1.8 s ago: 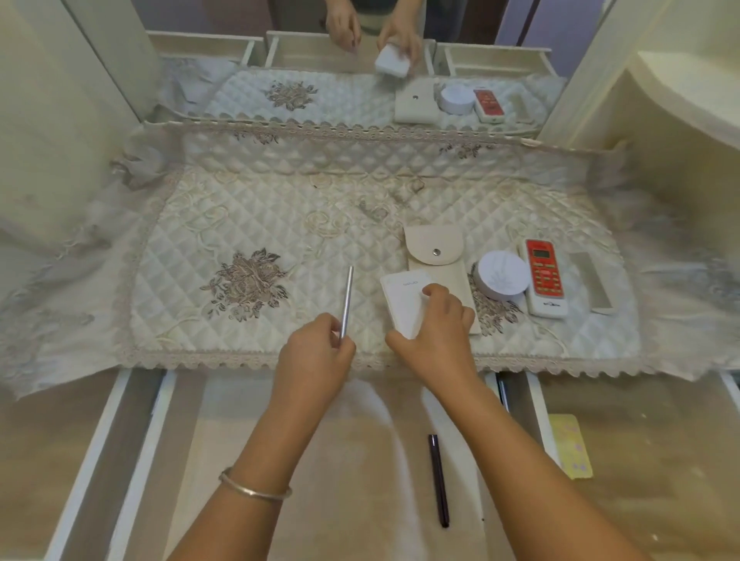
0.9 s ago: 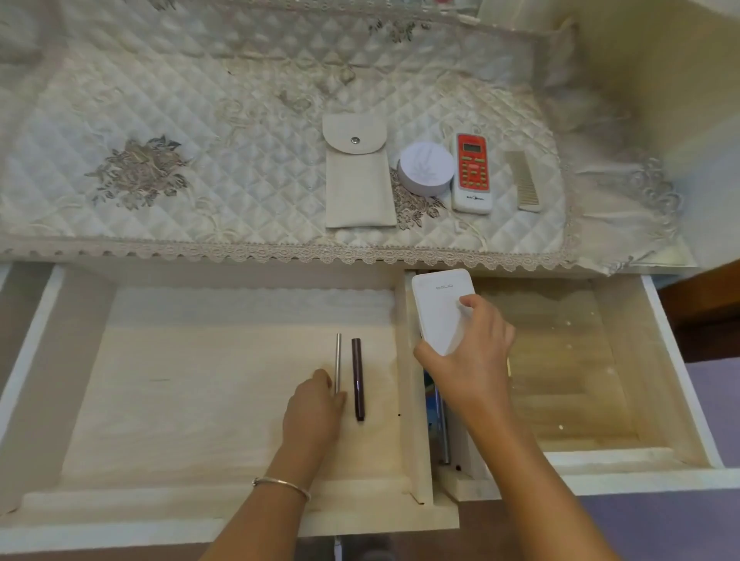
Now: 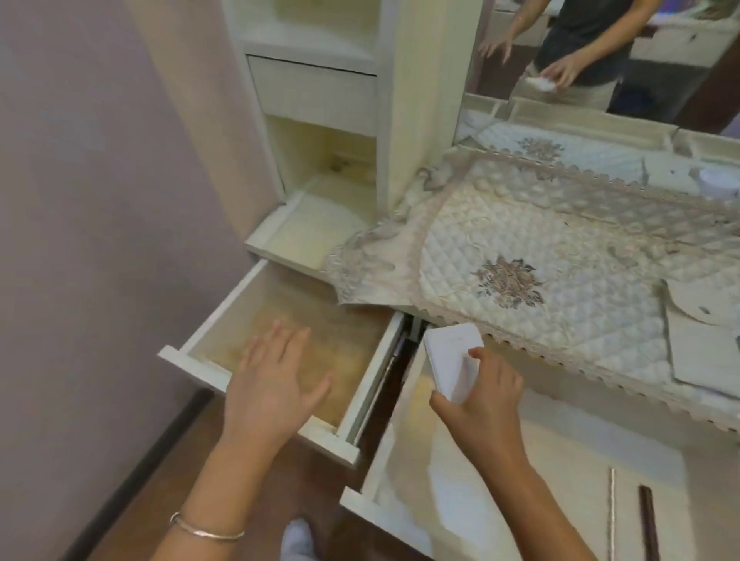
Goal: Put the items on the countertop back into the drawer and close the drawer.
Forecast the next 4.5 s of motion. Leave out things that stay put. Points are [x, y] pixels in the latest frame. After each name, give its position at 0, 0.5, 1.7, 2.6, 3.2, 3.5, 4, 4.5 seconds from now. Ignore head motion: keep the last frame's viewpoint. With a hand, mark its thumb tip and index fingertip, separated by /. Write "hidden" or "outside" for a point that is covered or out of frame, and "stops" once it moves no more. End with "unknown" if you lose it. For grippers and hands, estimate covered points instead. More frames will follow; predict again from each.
white rectangular power bank: [454, 360] [301, 330] [299, 340] stops
cream snap-button pouch: [705, 338] [705, 338] [705, 338] [705, 338] [696, 334] [697, 338] [583, 382] [516, 391]
round white powder jar: outside outside outside outside outside outside [642, 481] [557, 491]
left hand: [335, 370]/[307, 324] [234, 337]/[217, 298] [247, 334]/[244, 297] [726, 401]/[687, 334] outside/[680, 311] [721, 361]/[690, 308] [599, 402]/[567, 355] [507, 409]/[499, 361]
right hand: [435, 391]/[465, 350] [283, 347]/[311, 320] [308, 349]/[340, 309] outside outside outside [634, 499]/[657, 441] [540, 499]/[577, 459]

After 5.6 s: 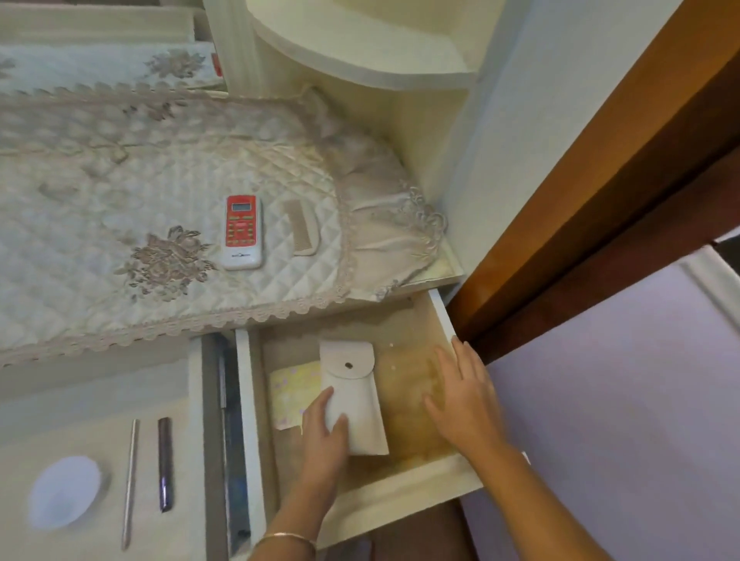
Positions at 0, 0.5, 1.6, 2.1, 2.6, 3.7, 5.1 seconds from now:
red and white remote control: [242, 231] [242, 231] [244, 225] [253, 238] [313, 360] outside outside
small pale comb: [301, 227] [301, 227] [299, 221] [321, 230] [415, 370] [408, 379] [408, 379]
left hand: [341, 414]/[334, 385] [379, 457]/[373, 401] [268, 233]/[224, 208] [269, 255]/[233, 215] [334, 381]/[294, 336] outside outside
right hand: [419, 386]/[437, 339] [423, 387]/[435, 340] [292, 224]/[313, 197] [329, 238]/[331, 213] [421, 374]/[421, 368] [111, 460]/[110, 356] outside

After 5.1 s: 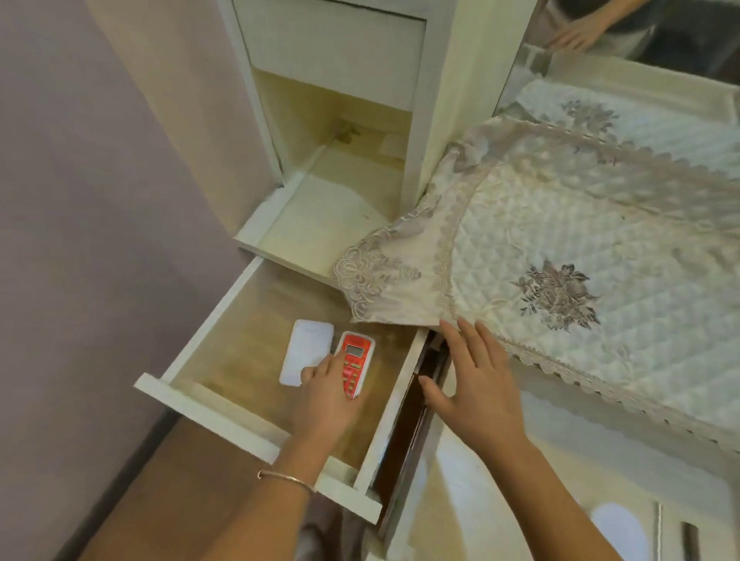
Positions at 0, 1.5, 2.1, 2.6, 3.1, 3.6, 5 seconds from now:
wide cream wooden drawer: [578, 480] [578, 480] [565, 518] [586, 489] [594, 434] [592, 420] [654, 450]
left hand: [366, 387]/[343, 347] [417, 516]/[420, 415] outside outside/[554, 496] [542, 456]/[583, 370] [550, 408]/[566, 358] outside
right hand: [423, 376]/[445, 324] [512, 557]/[584, 517] outside outside [667, 493]/outside [666, 454]/[722, 421] outside

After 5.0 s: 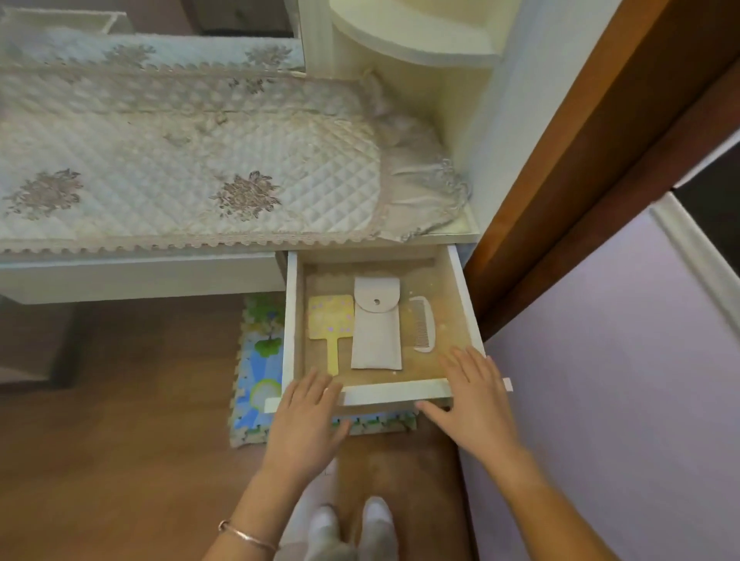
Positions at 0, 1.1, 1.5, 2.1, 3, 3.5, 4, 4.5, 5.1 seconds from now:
small cream wooden drawer: [382, 326] [375, 266] [368, 253] [355, 238] hidden hidden hidden hidden hidden
left hand: [351, 427]/[339, 397] [329, 291]/[318, 235] [326, 265]/[316, 228] [259, 260]/[224, 229] outside outside outside outside outside
right hand: [414, 396]/[434, 349] [402, 294]/[418, 228] [401, 264]/[412, 218] [332, 228]/[336, 177] outside outside outside outside outside

